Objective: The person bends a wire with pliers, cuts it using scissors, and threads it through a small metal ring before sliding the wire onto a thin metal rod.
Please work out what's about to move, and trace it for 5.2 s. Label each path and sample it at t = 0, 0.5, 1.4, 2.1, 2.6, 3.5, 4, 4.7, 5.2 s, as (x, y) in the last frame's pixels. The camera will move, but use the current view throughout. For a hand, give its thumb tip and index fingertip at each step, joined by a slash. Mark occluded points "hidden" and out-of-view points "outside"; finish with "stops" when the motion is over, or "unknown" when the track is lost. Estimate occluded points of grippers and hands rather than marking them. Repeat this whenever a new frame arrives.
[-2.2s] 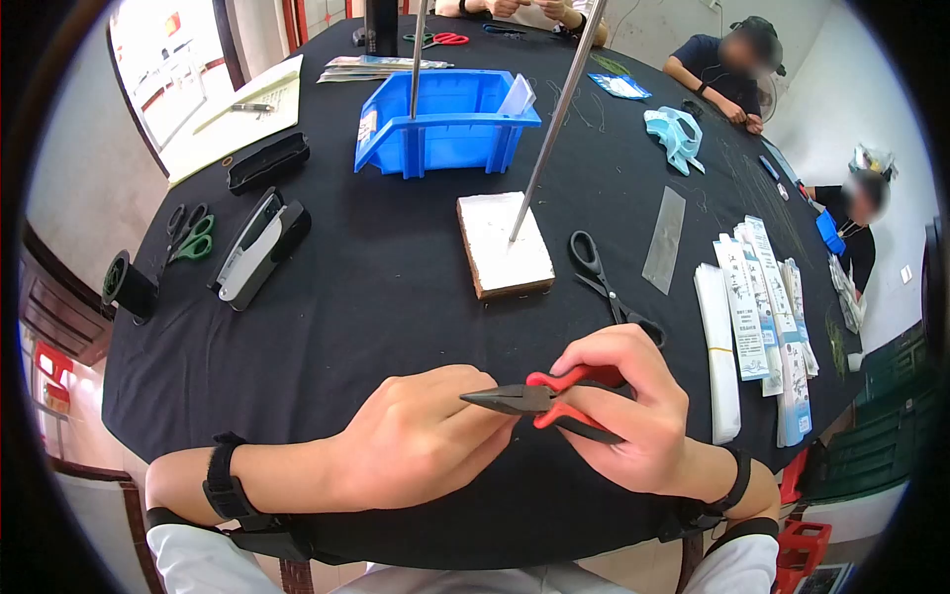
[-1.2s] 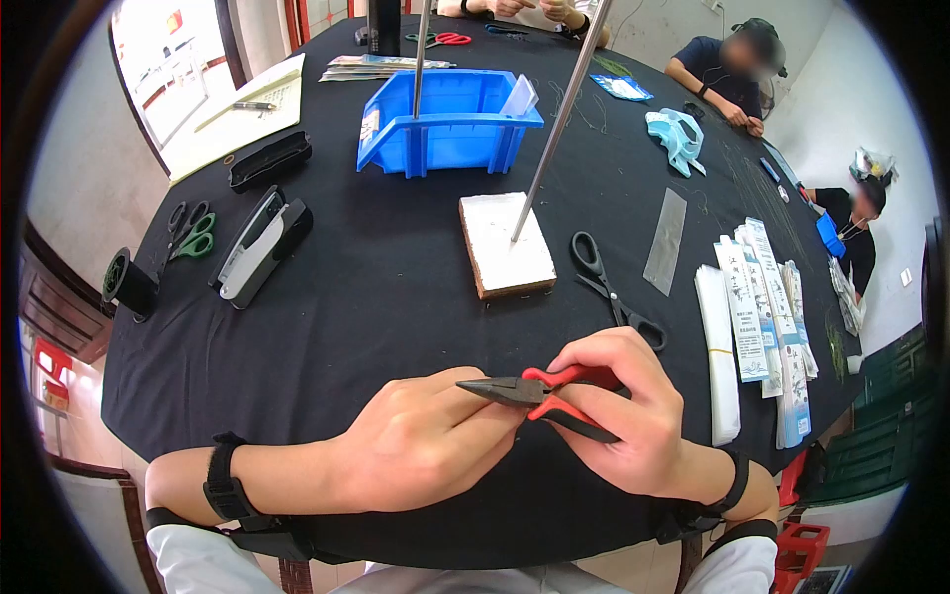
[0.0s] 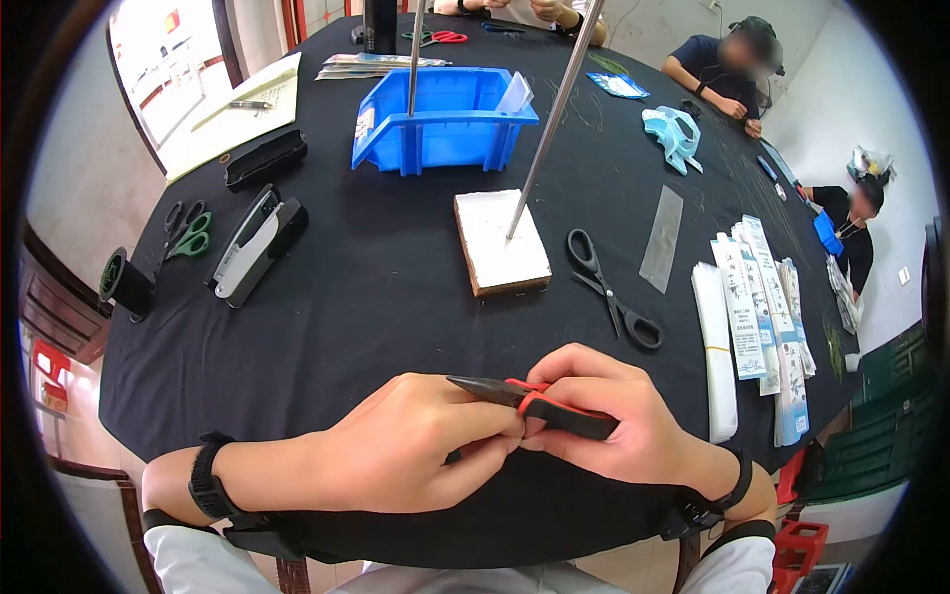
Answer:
red-handled needle-nose pliers: (534, 399) (540, 386) (521, 388) (552, 339) (537, 357) (539, 375) (545, 368) stops
thin wire with small metal hooks: hidden hidden hidden (478, 325) (474, 331) (485, 342) (490, 343) (489, 350) (490, 354)
left hand: (499, 447)/(512, 435) (495, 439)/(502, 436) (494, 435)/(497, 427) (465, 333)/(466, 340) (463, 336)/(470, 340) (475, 350)/(480, 355) (478, 354)/(480, 359) (468, 367)/(475, 368) (474, 383)/(484, 380)
right hand: (536, 446)/(539, 426) (542, 437)/(538, 422) (536, 445)/(538, 429) (552, 386)/(546, 347) (545, 401)/(543, 359) (523, 417)/(550, 378) (537, 395)/(556, 365) (539, 396)/(557, 369) (552, 381)/(565, 363)

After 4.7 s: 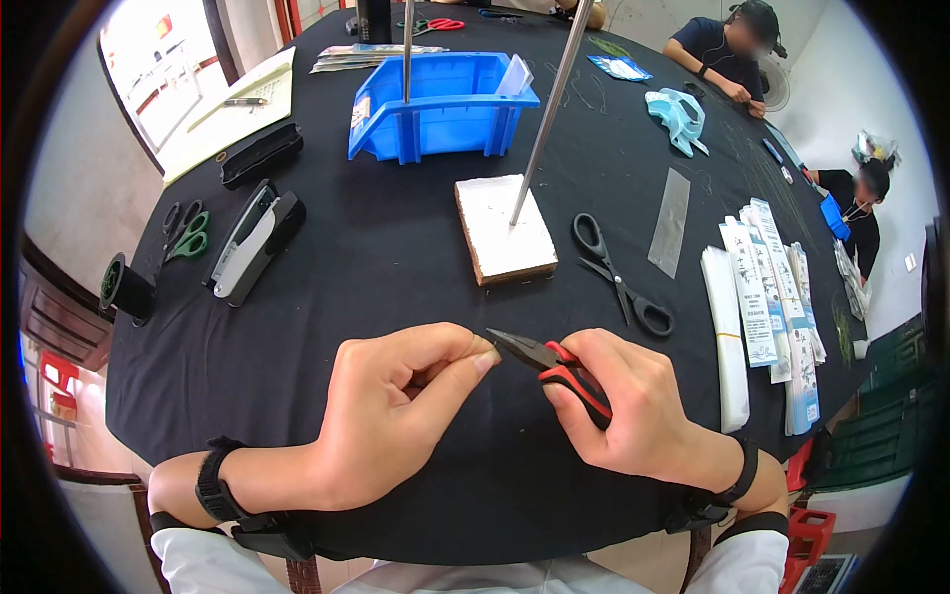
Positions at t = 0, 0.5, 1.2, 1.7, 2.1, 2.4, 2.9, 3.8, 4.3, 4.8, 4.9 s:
red-handled needle-nose pliers: (555, 362) (557, 360) (570, 319) (559, 336) stops
thin wire with small metal hooks: (494, 343) (496, 348) (535, 403) (542, 408) (542, 413) (541, 421) (538, 424) (542, 414) hidden hidden hidden
left hand: (473, 362)/(480, 362) (479, 379)/(489, 375) (512, 403)/(515, 404) (522, 412)/(526, 412) (526, 417)/(531, 407) (523, 423)/(526, 419) (527, 426)/(527, 419) (529, 421)/(527, 419) (510, 428)/(503, 422) (486, 395)/(481, 393) (486, 395)/(481, 393)
right hand: (548, 389)/(566, 361) (561, 374)/(574, 354) (568, 360)/(581, 314) (552, 417)/(561, 403) (555, 428)/(556, 424) (551, 434)/(551, 431) (551, 436)/(544, 432) (556, 425)/(553, 419) (554, 412)/(547, 410) (624, 274)/(594, 242) (625, 280)/(591, 243)

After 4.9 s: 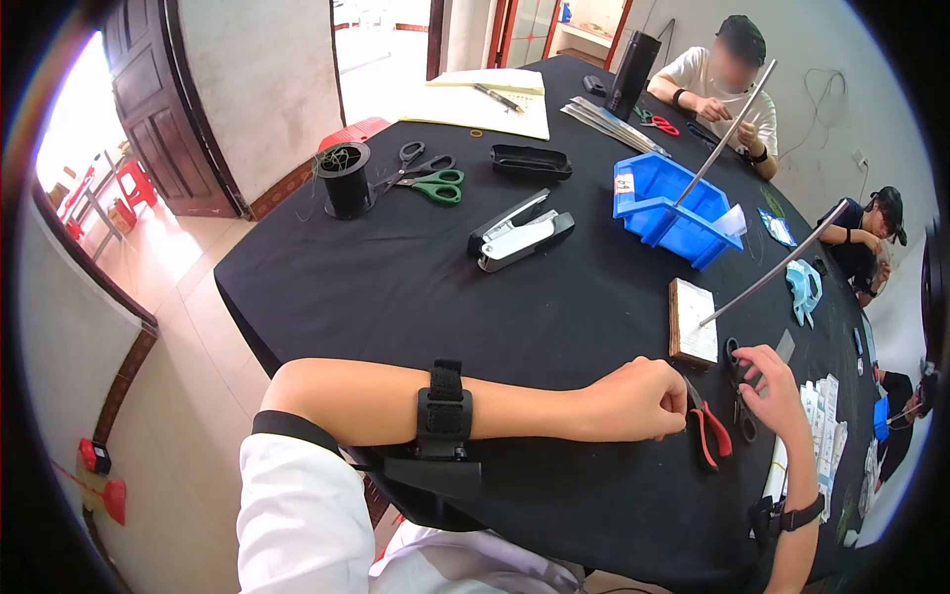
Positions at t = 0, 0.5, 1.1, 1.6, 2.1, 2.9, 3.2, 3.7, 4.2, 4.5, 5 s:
black scissors: (738, 386) (743, 390) (744, 405) (726, 431) (711, 444) (699, 444) stops
thin wire with small metal hooks: hidden (688, 395) (692, 395) (695, 396) (714, 406) (710, 409) (708, 411) (708, 410) (710, 411) (713, 411) (713, 403)
left hand: (679, 422)/(667, 422) (685, 390)/(675, 396) unknown
right hand: (747, 392)/(740, 359) (742, 409)/(752, 379) (758, 420)/(764, 389) (736, 450)/(736, 425) (695, 487)/(718, 440) (685, 482)/(710, 452) (683, 482)/(708, 456) (685, 479)/(708, 459) (683, 476)/(706, 461) (685, 481)/(699, 466) (690, 481)/(699, 467)

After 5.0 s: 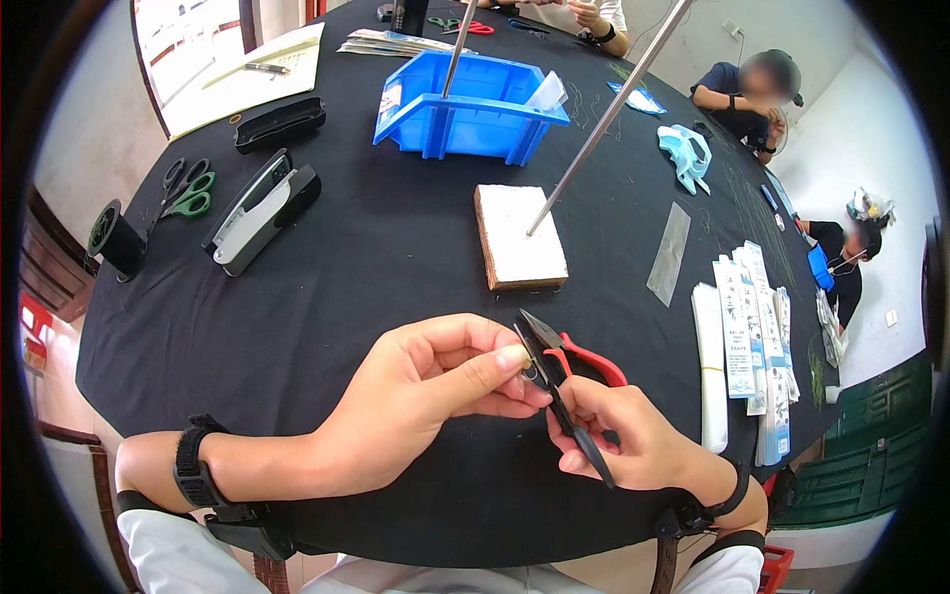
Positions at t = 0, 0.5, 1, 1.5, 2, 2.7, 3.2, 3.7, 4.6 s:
black scissors: (560, 404) (557, 402) (559, 399) (593, 370) (630, 299) (642, 309) stops
thin wire with small metal hooks: (530, 368) (525, 366) (522, 363) (529, 360) (547, 389) (578, 368) (620, 359) (623, 392) (605, 322)
left hand: (513, 348)/(524, 363) (508, 347)/(519, 361) (505, 342)/(517, 356) (513, 345)/(519, 353) (534, 381)/(534, 384) (560, 356)/(570, 379) (583, 347)/(605, 359) (583, 369)/(619, 372) (487, 215)/(541, 223)
right hand: (546, 472)/(567, 439) (542, 466)/(569, 437) (545, 452)/(570, 432) (569, 429)/(587, 398) (659, 311)/(672, 288) (604, 383)/(609, 378) (631, 404)/(652, 410) (660, 405)/(672, 405) (664, 324)/(650, 319)

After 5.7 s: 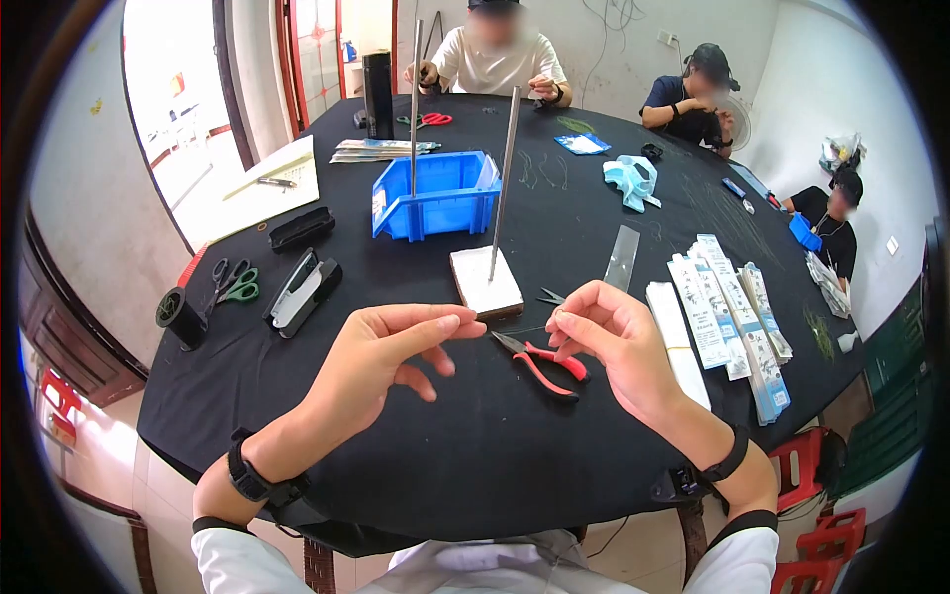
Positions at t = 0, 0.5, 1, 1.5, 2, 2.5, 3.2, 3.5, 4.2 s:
thin wire with small metal hooks: (515, 330) (507, 309) (533, 267) (502, 219) (498, 244) (515, 256) (515, 251) (511, 237) (522, 240)
left hand: (450, 317)/(466, 317) (427, 314)/(450, 329) (410, 286)/(437, 298) (446, 332)/(460, 356) (471, 376)/(480, 391) (471, 379)/(480, 393) (466, 288)/(477, 314) (464, 287)/(481, 307) (522, 351)/(528, 345)
right hand: (565, 316)/(562, 316) (591, 299)/(588, 299) (618, 211)/(611, 211) (543, 84)/(536, 87) (530, 82)/(524, 82) (531, 116)/(532, 114) (504, 328)/(490, 352) (507, 322)/(487, 332) (513, 325)/(499, 337)

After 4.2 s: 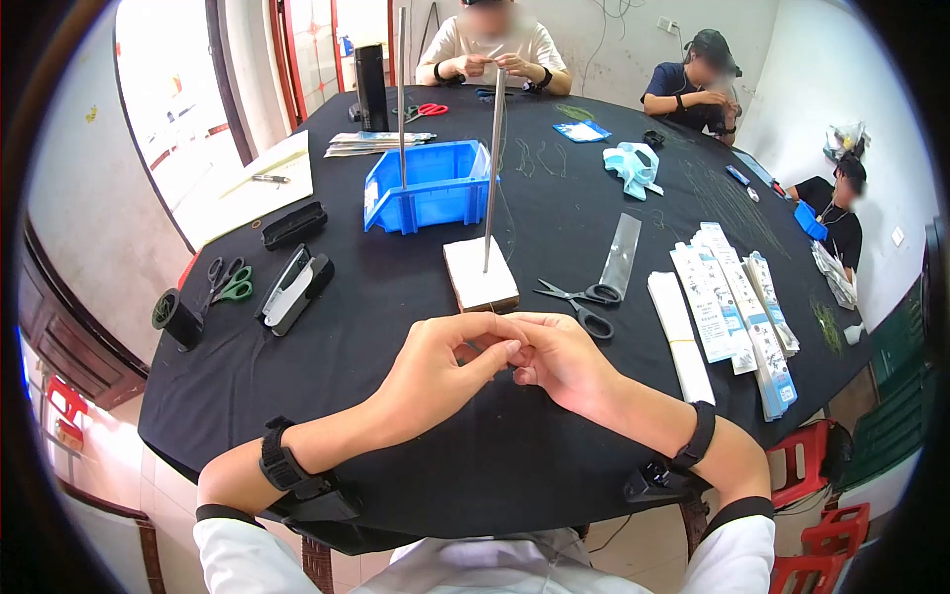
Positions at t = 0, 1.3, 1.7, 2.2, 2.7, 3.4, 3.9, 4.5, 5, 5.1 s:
thin wire with small metal hooks: (512, 230) (444, 291) (445, 294) (513, 247) (502, 243) (508, 187) (499, 184) (504, 184) (505, 174) (506, 175)
left hand: (512, 347)/(520, 341) (450, 297)/(431, 333) (463, 307)/(472, 341) (508, 358)/(505, 354) (507, 337)/(513, 343) (490, 273)/(490, 284) (497, 269)/(497, 278) (503, 274)/(504, 281) (503, 271)/(499, 278) (503, 265)/(500, 272)
right hand: (504, 320)/(490, 333) (488, 383)/(472, 381) (526, 339)/(513, 343) (536, 359)/(538, 350) (534, 337)/(524, 320) (527, 62)/(525, 73) (515, 62)/(514, 72) (514, 71)/(517, 78) (505, 202)/(495, 215) (507, 207)/(494, 223)

